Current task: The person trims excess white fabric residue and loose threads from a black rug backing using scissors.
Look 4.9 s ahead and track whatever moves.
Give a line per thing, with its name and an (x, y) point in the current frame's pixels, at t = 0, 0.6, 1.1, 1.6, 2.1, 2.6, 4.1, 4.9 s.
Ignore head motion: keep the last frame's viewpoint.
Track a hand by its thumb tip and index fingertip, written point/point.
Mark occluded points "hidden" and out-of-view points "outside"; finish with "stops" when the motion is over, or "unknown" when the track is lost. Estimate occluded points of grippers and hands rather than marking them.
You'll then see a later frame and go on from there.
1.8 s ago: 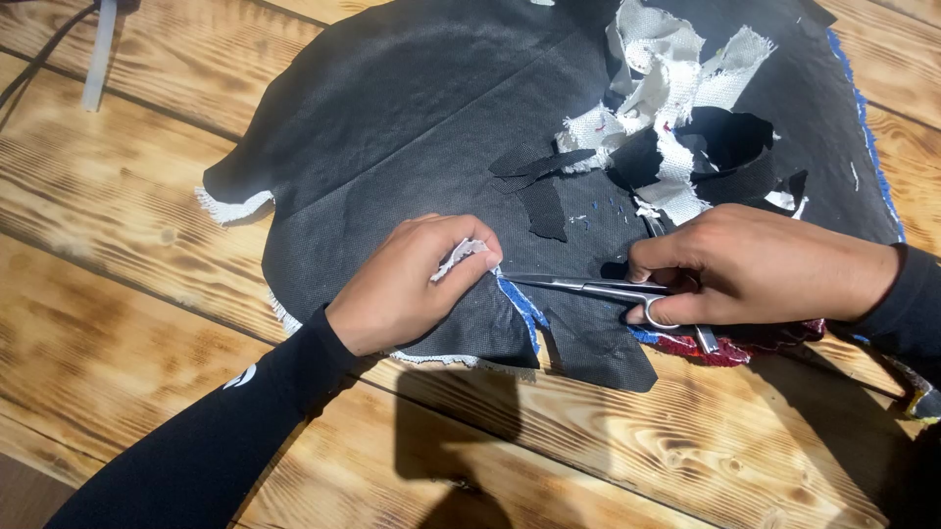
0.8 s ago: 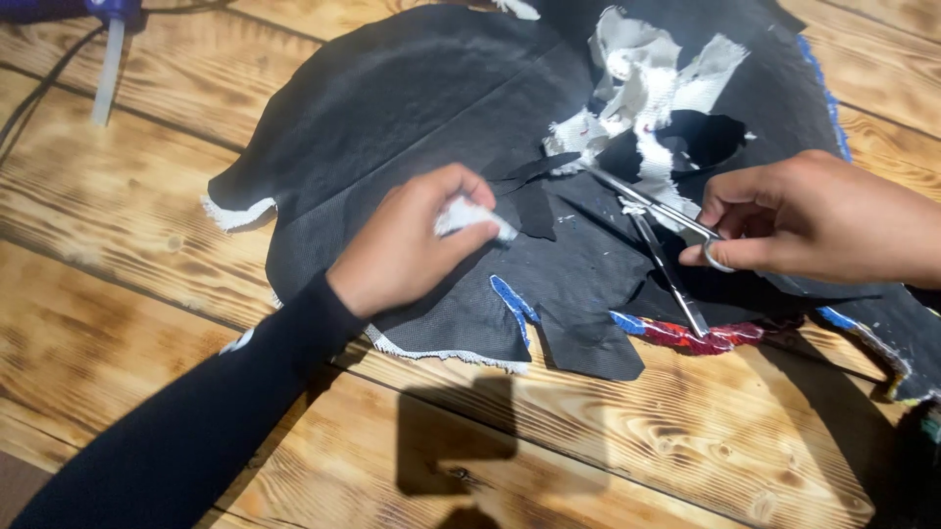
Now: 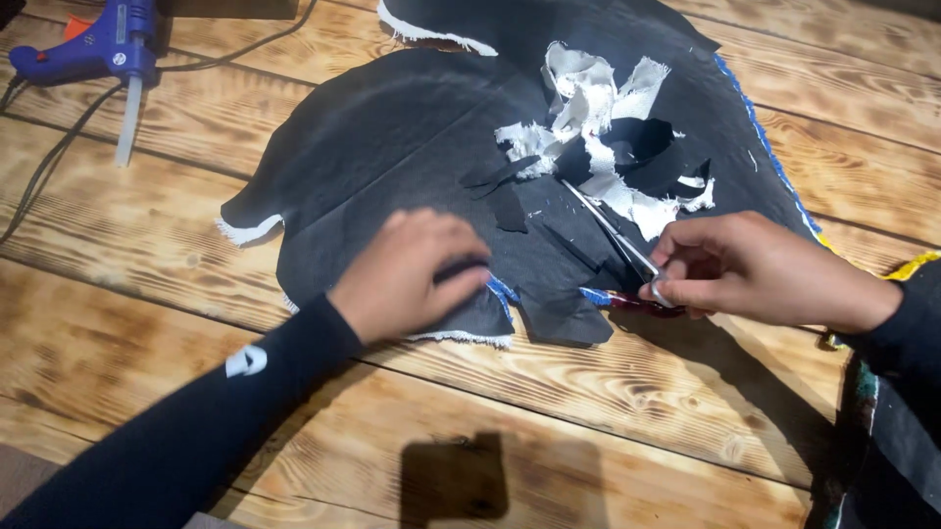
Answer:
silver metal scissors: (617, 238) (610, 313) (613, 352) (616, 378) (605, 347) (625, 341) (594, 323) (578, 320)
left hand: (485, 276)/(482, 258) (500, 324)/(496, 311) (502, 321)/(497, 312) (493, 310)/(497, 300) (500, 333)/(503, 316) (505, 313)/(507, 304) (507, 305)/(511, 295) (509, 305)/(512, 296)
right hand: (650, 294)/(662, 284) (642, 367)/(641, 339) (642, 412)/(677, 400) (638, 423)/(674, 421) (651, 400)/(663, 351) (675, 361)/(703, 376) (640, 369)/(627, 313) (632, 368)/(642, 323)

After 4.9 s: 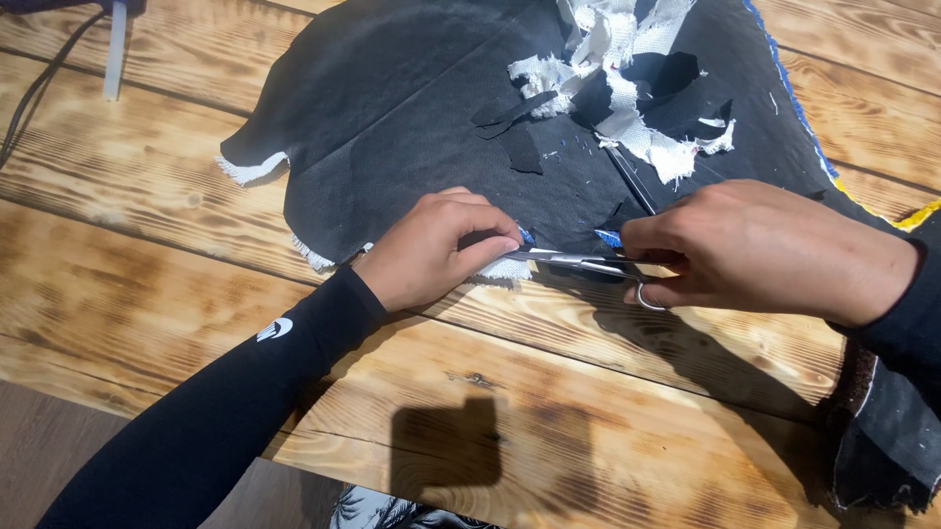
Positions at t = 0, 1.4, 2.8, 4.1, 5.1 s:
silver metal scissors: (584, 263) (584, 254) (572, 250) (554, 248) (551, 249)
left hand: (515, 247)/(516, 240) (507, 231)/(513, 224) (497, 227)/(507, 220) (476, 230)/(478, 226) (469, 222)/(471, 217)
right hand: (637, 308)/(647, 265) (639, 294)/(647, 259) (613, 291)/(634, 261) (597, 282)/(605, 255) (591, 289)/(610, 260)

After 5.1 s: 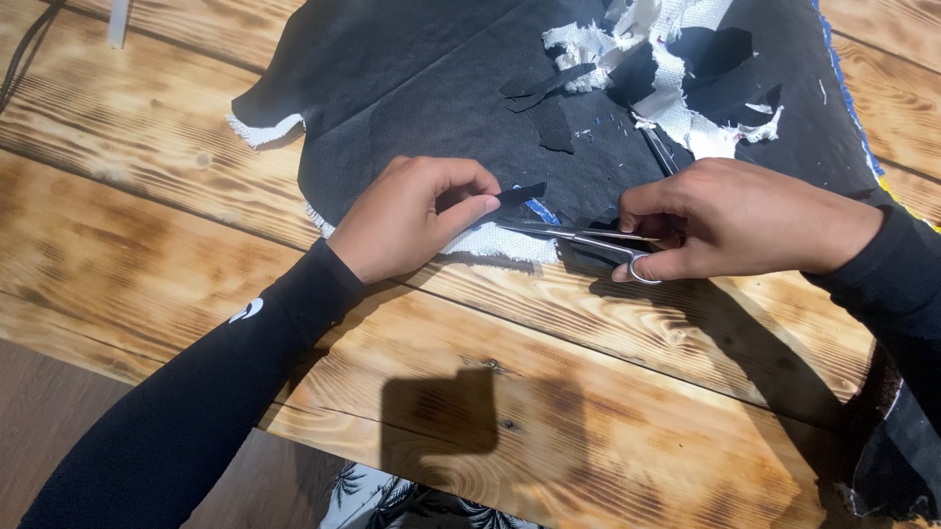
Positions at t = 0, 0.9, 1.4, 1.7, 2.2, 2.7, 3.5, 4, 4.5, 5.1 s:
silver metal scissors: (581, 238) (572, 241) (575, 232) (590, 234) (578, 265) (555, 281) (552, 274) (552, 274) (552, 269) (537, 277)
left hand: (497, 206)/(498, 199) (494, 198)/(492, 192) (487, 198)/(484, 193) (487, 241)/(482, 226) (485, 268)/(486, 250) (467, 254)/(461, 253) (479, 262)/(468, 257) (465, 250)/(458, 245) (460, 243)/(447, 243) (471, 251)/(462, 249)
right hand: (621, 284)/(644, 254) (619, 286)/(630, 249) (621, 278)/(634, 250) (644, 284)/(665, 247) (608, 301)/(624, 315) (589, 308)/(613, 322) (584, 297)/(603, 312) (581, 295)/(594, 312) (587, 283)/(578, 318) (555, 301)/(576, 322)

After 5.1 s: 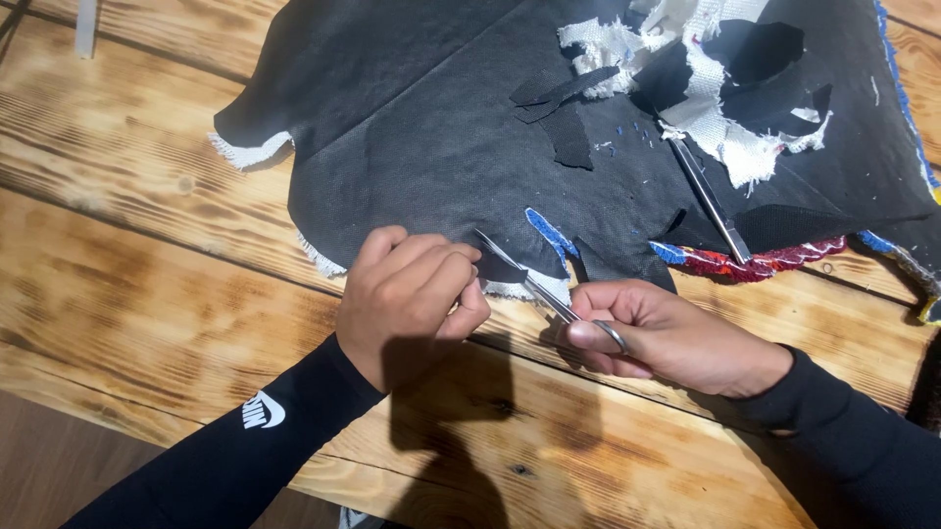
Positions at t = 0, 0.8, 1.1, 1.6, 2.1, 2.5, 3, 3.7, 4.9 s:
silver metal scissors: (550, 298) (559, 300) (556, 300) (545, 297) (543, 298) (554, 292) (571, 296) (558, 303) (543, 293)
left hand: (474, 275)/(463, 274) (453, 267)/(433, 270) (456, 270)/(443, 264) (459, 274)/(458, 252) (460, 275)/(459, 249) (460, 273)/(457, 252) (463, 259)/(444, 263) (468, 264)/(448, 266) (459, 269)/(440, 270)
right hand: (571, 327)/(594, 350) (589, 321)/(579, 353) (580, 320)/(567, 354) (567, 319)/(563, 355) (569, 318)/(579, 360) (584, 305)/(573, 343) (626, 307)/(594, 350) (596, 324)/(570, 357) (576, 314)/(557, 348)

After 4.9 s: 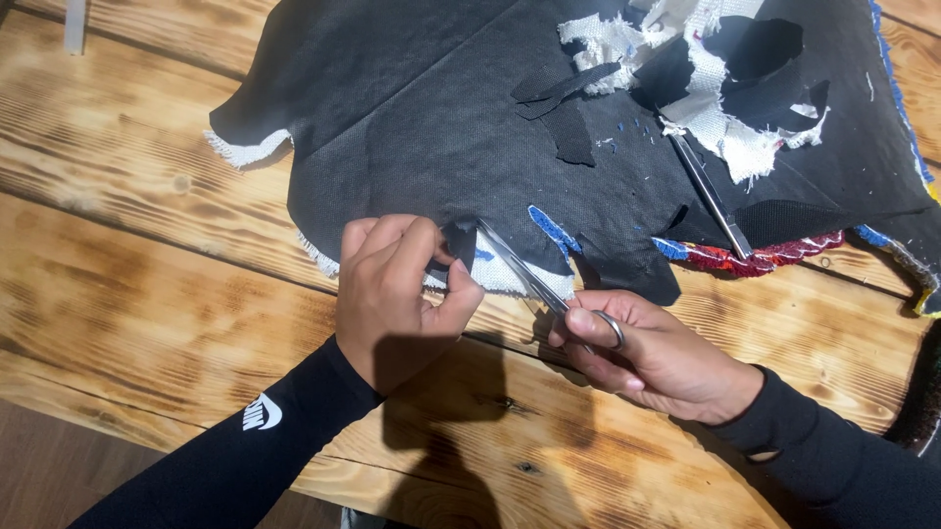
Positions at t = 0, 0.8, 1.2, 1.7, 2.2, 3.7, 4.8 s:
silver metal scissors: (544, 291) (540, 289) (557, 286) (564, 292) (527, 287) (509, 290) (509, 288)
left hand: (461, 268)/(442, 269) (458, 277)/(456, 255) (464, 280)/(467, 261) (457, 273)/(460, 261) (459, 277)/(461, 262) (486, 287)/(460, 277) (478, 293)/(451, 284)
right hand: (578, 311)/(559, 345) (570, 306)/(554, 337) (590, 299)/(573, 333) (594, 308)/(585, 355) (542, 315)/(552, 349) (532, 320)/(534, 358) (523, 318)/(537, 354)

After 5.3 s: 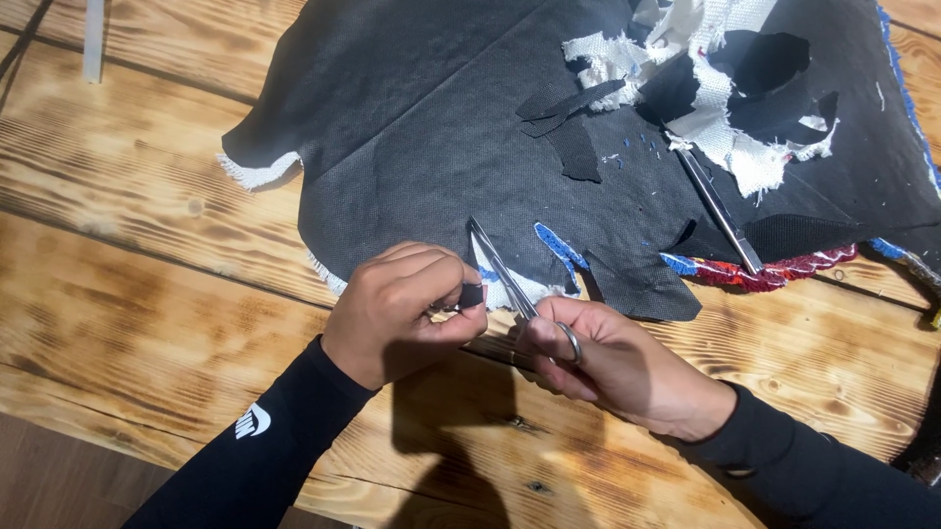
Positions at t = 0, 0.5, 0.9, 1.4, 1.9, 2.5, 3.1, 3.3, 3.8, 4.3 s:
silver metal scissors: (519, 297) (523, 298) (526, 295) (552, 315) (557, 206) (532, 176) (519, 173) (523, 172) (518, 168) (521, 164)
left hand: (481, 305)/(452, 298) (481, 305)/(458, 296) (482, 304)/(459, 296) (482, 301)/(457, 294) (472, 233)/(450, 232) (463, 229)/(447, 246) (463, 230)/(451, 245) (465, 230)/(454, 244) (467, 231)/(454, 246) (464, 238)/(448, 260)
right hand: (537, 322)/(540, 357) (539, 324)/(544, 354) (546, 315)/(540, 353) (580, 358)/(606, 383) (607, 245)/(603, 192) (593, 189)/(579, 150) (602, 160)/(552, 134) (600, 151)/(553, 133) (594, 139)/(548, 129) (606, 133)/(566, 119)

